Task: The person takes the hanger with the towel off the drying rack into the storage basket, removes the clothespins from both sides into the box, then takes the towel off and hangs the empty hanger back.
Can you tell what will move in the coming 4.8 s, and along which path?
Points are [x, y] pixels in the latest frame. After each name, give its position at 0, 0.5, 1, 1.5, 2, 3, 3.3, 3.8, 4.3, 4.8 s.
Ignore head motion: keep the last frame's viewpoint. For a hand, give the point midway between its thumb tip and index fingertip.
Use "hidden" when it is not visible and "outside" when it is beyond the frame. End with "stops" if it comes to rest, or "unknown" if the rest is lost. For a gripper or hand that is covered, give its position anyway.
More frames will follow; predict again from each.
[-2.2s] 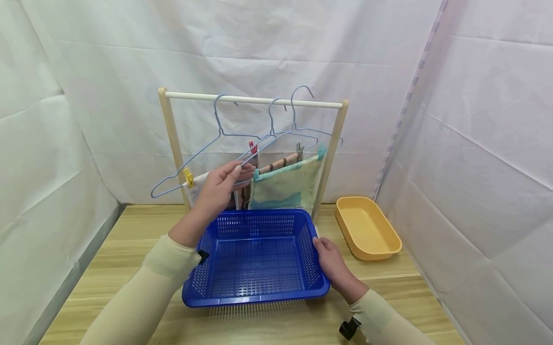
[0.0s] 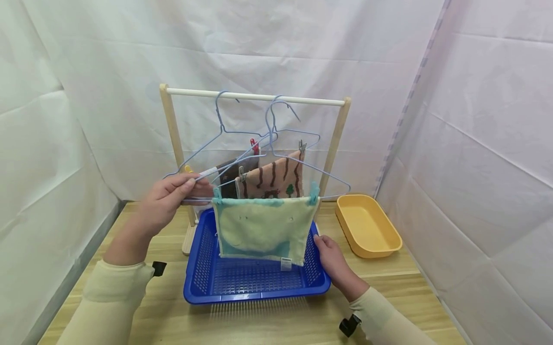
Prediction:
blue wire hanger: [273, 155] [269, 163] [266, 173] [267, 183] [268, 190] [269, 197] stops
pale green and teal towel: [264, 228] [262, 220] [262, 225] [263, 231] [265, 237] [265, 243] stops
teal clothespin: [314, 194] [307, 190] [305, 201] [305, 211] [305, 218] [305, 225] stops
teal clothespin: [217, 196] [219, 200] [222, 211] [223, 219] [225, 225] [225, 233] stops
left hand: [200, 184] [203, 191] [206, 201] [208, 210] [211, 215] [212, 222] stops
right hand: [315, 242] [315, 242] [315, 242] [315, 241] [318, 238] [311, 226] [306, 224] [304, 225] stops

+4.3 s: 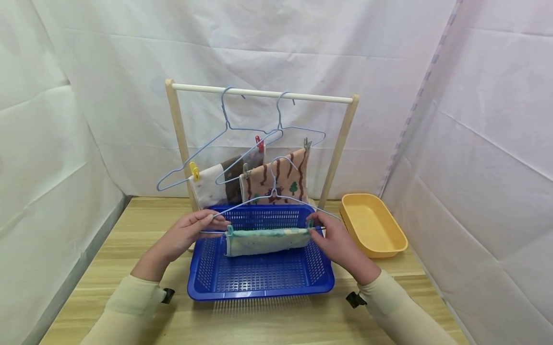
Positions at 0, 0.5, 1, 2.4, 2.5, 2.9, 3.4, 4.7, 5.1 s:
teal clothespin: [310, 225] [309, 225] [310, 226] [313, 217] [314, 217] [321, 212] [338, 203] hidden hidden
right hand: [308, 228] [306, 227] [308, 226] [312, 218] [313, 217] [318, 214] [335, 203] [357, 198] [356, 201]

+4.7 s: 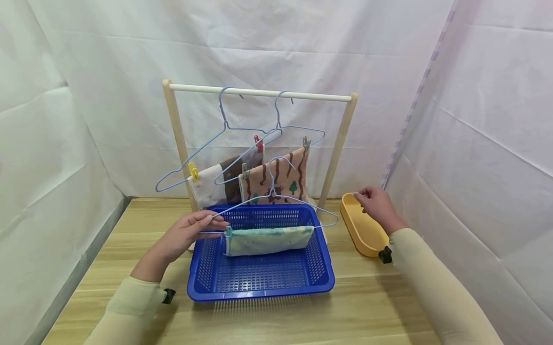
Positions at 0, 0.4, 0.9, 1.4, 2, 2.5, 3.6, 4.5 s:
right hand: [357, 196] [356, 200] [355, 201] [355, 207] [354, 210] [355, 211] [354, 199] [286, 214]

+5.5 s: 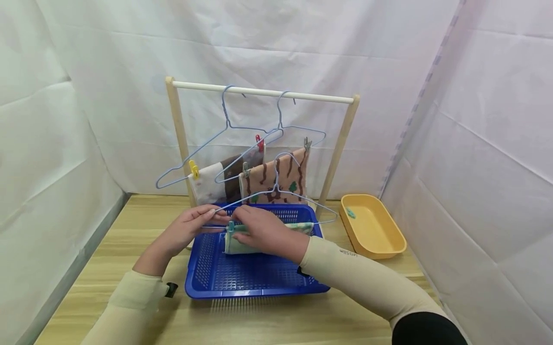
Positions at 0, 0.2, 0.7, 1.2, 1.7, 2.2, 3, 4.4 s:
teal clothespin: [231, 227] [232, 228] [234, 226] [233, 224] [236, 222] [239, 219] [251, 215] [272, 222]
right hand: [231, 231] [230, 233] [229, 229] [231, 229] [231, 227] [238, 222] [247, 219] [267, 221]

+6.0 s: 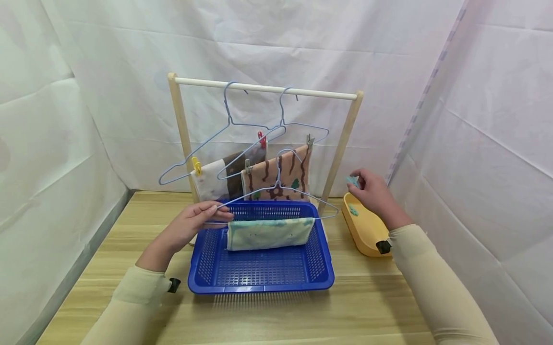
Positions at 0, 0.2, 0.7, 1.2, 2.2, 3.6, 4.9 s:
teal clothespin: [353, 180] [358, 182] [362, 187] [364, 193] [358, 207] [360, 212] [360, 212]
right hand: [351, 182] [355, 183] [362, 187] [364, 194] [363, 211] [352, 192] [267, 227]

